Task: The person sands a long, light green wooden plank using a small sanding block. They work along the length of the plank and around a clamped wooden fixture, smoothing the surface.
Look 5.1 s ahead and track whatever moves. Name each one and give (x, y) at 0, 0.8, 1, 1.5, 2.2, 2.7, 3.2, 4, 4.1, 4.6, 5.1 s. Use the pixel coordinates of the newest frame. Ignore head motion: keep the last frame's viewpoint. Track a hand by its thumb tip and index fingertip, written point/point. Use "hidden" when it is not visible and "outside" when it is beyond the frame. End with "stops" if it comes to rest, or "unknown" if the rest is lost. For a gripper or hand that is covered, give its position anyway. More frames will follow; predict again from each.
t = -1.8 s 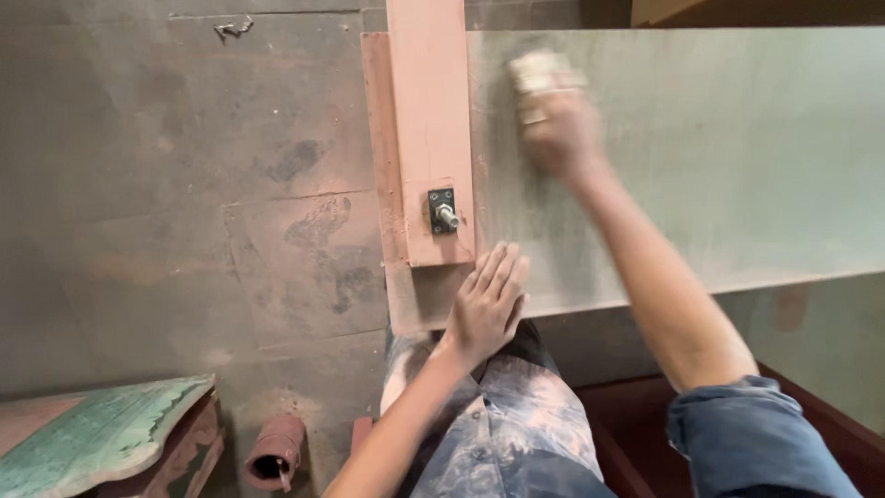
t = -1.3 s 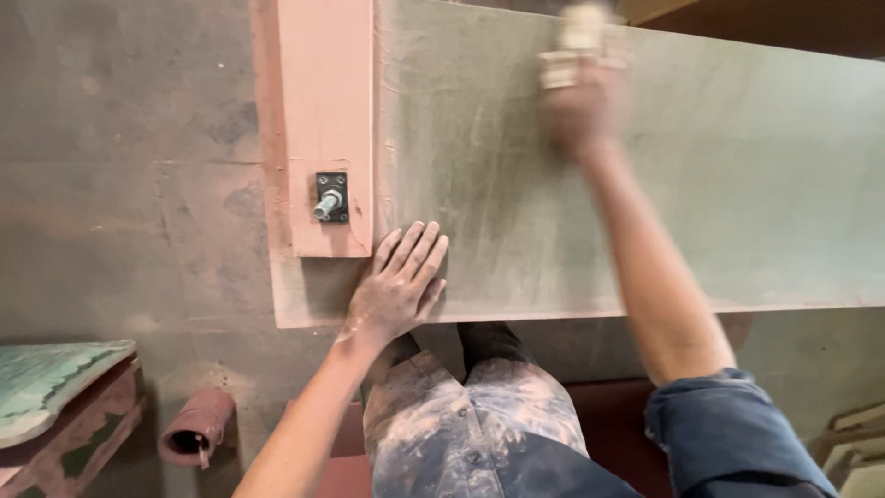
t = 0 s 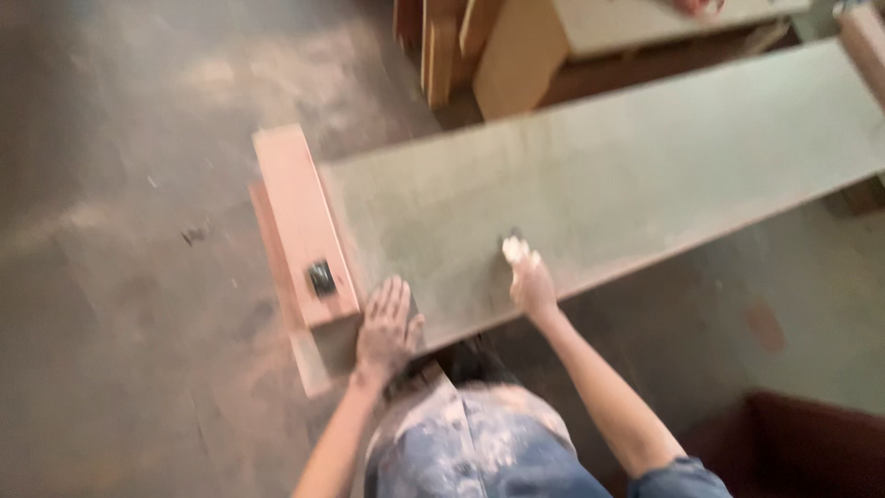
small dark grey sanding block: (512, 238) (382, 258) (336, 312) (206, 373) (283, 310) (184, 358) (233, 359) (190, 366) (179, 355) (160, 344) (226, 346)
left hand: (420, 317)/(403, 283) (389, 270)/(388, 258) (338, 323)/(328, 309) (233, 366)/(195, 376) (273, 331)/(262, 325) (194, 361)/(170, 373) (244, 362)/(227, 357) (207, 363)/(185, 373) (196, 352)/(172, 364) (174, 338)/(163, 344) (239, 346)/(227, 346)
right hand: (521, 266)/(517, 248) (415, 271)/(395, 249) (384, 311)/(363, 289) (309, 245)/(303, 223) (273, 248)/(269, 212) (269, 241)/(267, 205) (268, 235)/(266, 197) (270, 229)/(270, 193) (270, 227)/(271, 192) (269, 225)/(267, 189) (269, 220)/(268, 184)

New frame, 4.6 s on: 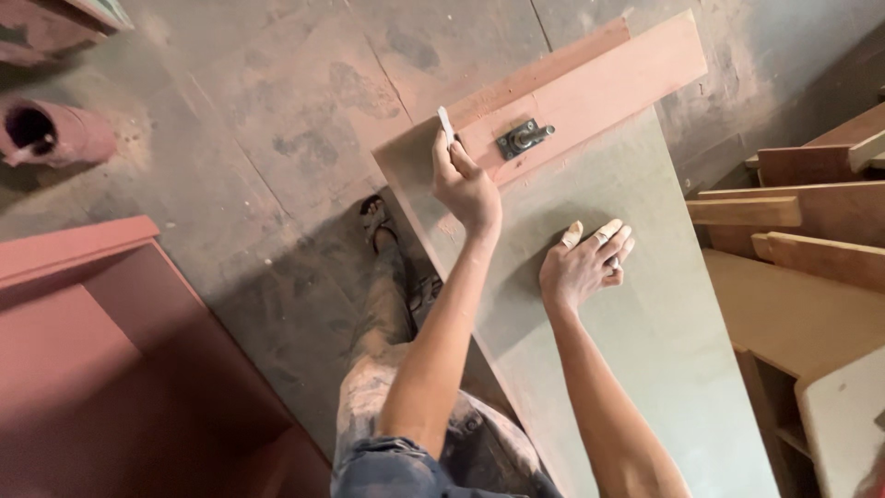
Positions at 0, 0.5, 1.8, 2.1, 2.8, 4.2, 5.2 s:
small dark grey sanding block: (447, 126) (450, 215) (515, 245) (469, 136) (565, 283) (491, 119) (496, 164)
left hand: (455, 148)/(445, 128) (453, 236)/(448, 213) (509, 261)/(512, 242) (477, 160)/(465, 133) (545, 280)/(543, 280) (485, 129)/(479, 121) (514, 167)/(515, 133)
right hand: (577, 227)/(619, 224) (582, 225)/(623, 223) (590, 225)/(630, 222) (596, 232)/(637, 228) (604, 230)/(648, 233) (596, 229)/(639, 230) (608, 234)/(636, 260)

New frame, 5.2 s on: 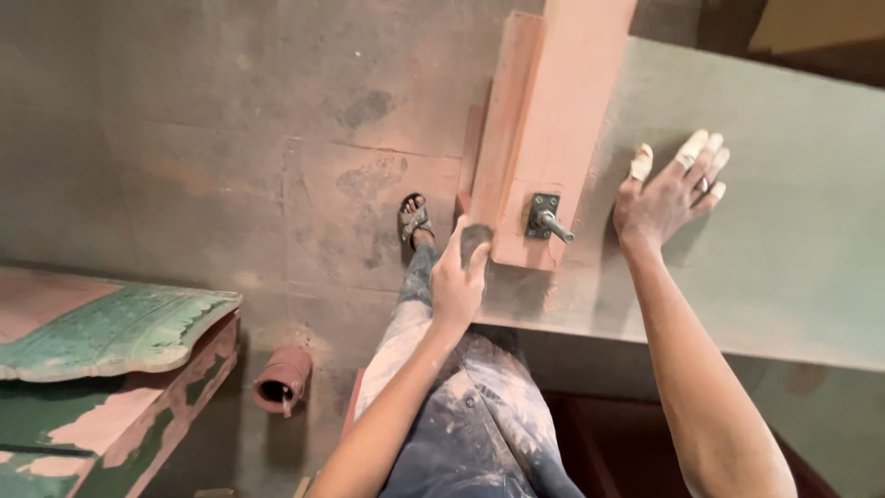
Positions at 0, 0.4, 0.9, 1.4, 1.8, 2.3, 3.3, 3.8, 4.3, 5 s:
small dark grey sanding block: (476, 241) (505, 86) (510, 45) (500, 61) (479, 154) (492, 102) outside (482, 70) (471, 173) (477, 136)
left hand: (490, 230)/(467, 200) (514, 103)/(494, 79) (519, 70)/(494, 49) (512, 82)/(476, 56) (493, 149)/(476, 134) (508, 83)/(492, 74) (513, 5)/(501, 12) (496, 60)/(490, 67) (483, 155)/(476, 140) (487, 136)/(474, 109)

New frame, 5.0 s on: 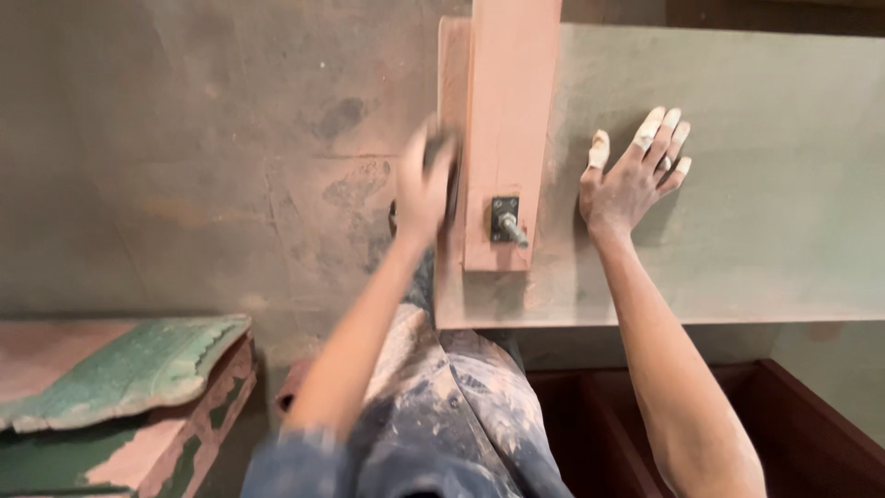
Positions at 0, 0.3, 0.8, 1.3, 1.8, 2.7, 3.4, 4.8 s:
small dark grey sanding block: (440, 149) (443, 119) (457, 69) (446, 152) (452, 181) hidden (444, 210) (449, 217)
left hand: (449, 148)/(434, 122) (451, 123)/(441, 96) (461, 83)/(430, 55) (451, 168)/(431, 141) (454, 197)/(419, 163) (436, 223)/(425, 189) (456, 201)/(422, 169) (460, 231)/(426, 199)

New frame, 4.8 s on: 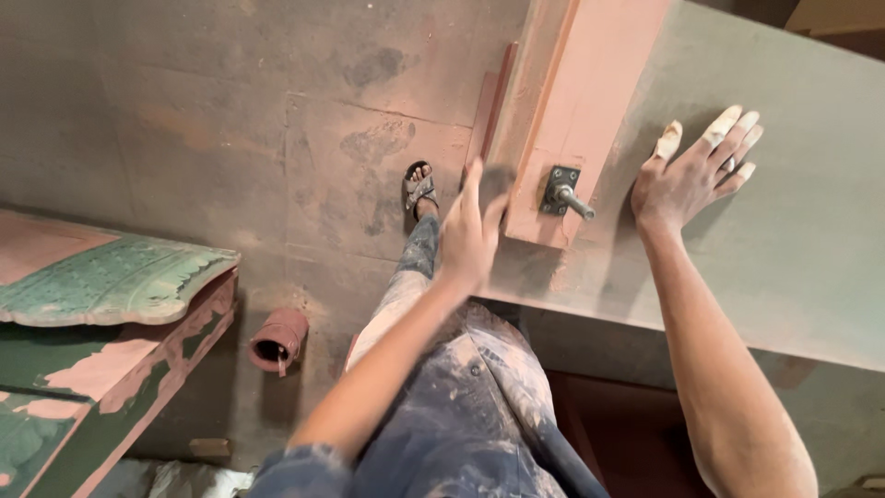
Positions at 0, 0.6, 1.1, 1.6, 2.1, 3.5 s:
small dark grey sanding block: (495, 184) (481, 216) (454, 254) (471, 209) hidden hidden
left hand: (503, 201)/(474, 161) (494, 220)/(466, 183) (463, 257)/(447, 231) (477, 218)/(468, 190) (515, 61)/(508, 63) (519, 52)/(514, 33)

